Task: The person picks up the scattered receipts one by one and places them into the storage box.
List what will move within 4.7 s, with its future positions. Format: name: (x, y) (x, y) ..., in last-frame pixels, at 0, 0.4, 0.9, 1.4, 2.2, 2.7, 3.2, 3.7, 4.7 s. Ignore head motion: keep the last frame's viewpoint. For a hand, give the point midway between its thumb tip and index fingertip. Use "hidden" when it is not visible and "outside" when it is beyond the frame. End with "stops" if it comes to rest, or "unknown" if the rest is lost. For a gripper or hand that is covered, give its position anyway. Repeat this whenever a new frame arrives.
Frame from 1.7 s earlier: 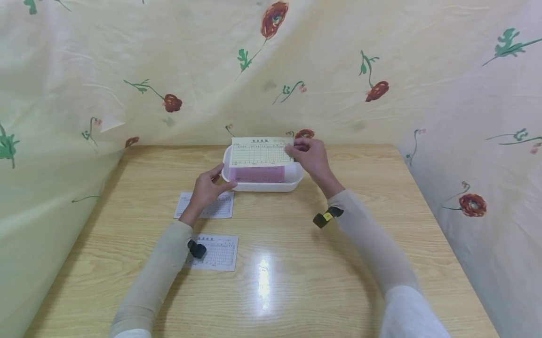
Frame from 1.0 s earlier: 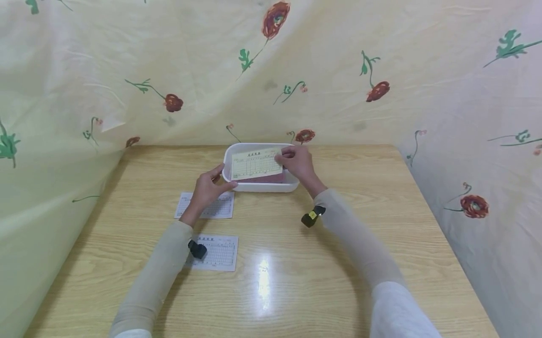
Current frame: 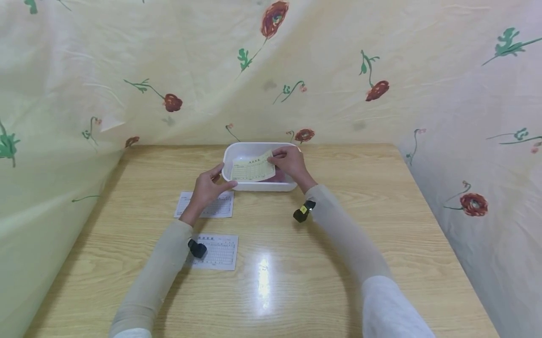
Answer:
white receipt: (211, 253) (211, 253) (211, 253) (211, 253) (211, 253) (211, 253) (211, 251) (213, 250) (233, 239)
right hand: (279, 158) (282, 155) (279, 161) (263, 197) (250, 234) (247, 238) (242, 239) (242, 242) (260, 217)

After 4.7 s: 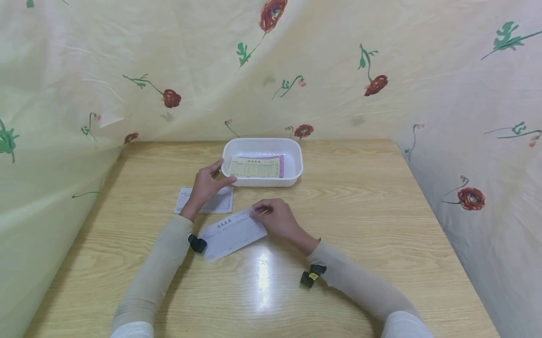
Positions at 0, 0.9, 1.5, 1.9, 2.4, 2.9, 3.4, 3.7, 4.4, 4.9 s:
white receipt: (233, 234) (257, 206) (266, 171) (265, 153) (262, 147) (258, 155) (255, 160) (254, 163) stops
right hand: (259, 213) (288, 185) (300, 154) (300, 141) (295, 137) (289, 143) (282, 147) (280, 149) (285, 142) (273, 156)

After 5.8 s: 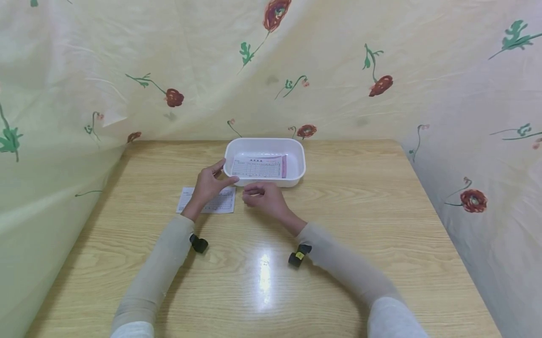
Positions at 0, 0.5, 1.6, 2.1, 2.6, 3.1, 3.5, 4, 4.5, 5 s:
right hand: (252, 194) (246, 194) (242, 194) (240, 195) (239, 195) (237, 196) (239, 204) stops

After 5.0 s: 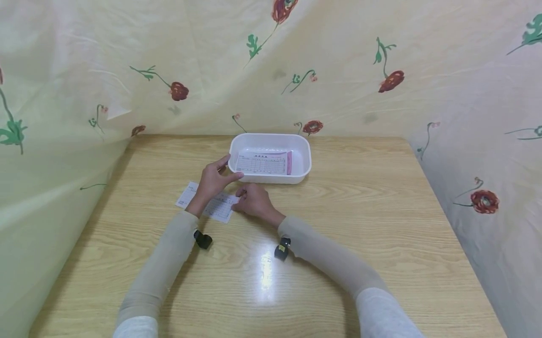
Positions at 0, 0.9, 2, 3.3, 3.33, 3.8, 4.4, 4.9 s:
white receipt: (207, 202) (210, 210) (240, 212) (265, 149) (265, 147) (267, 138) (264, 148) (261, 156)
right hand: (243, 204) (244, 202) (267, 193) (301, 134) (302, 132) (302, 129) (297, 140) (291, 147)

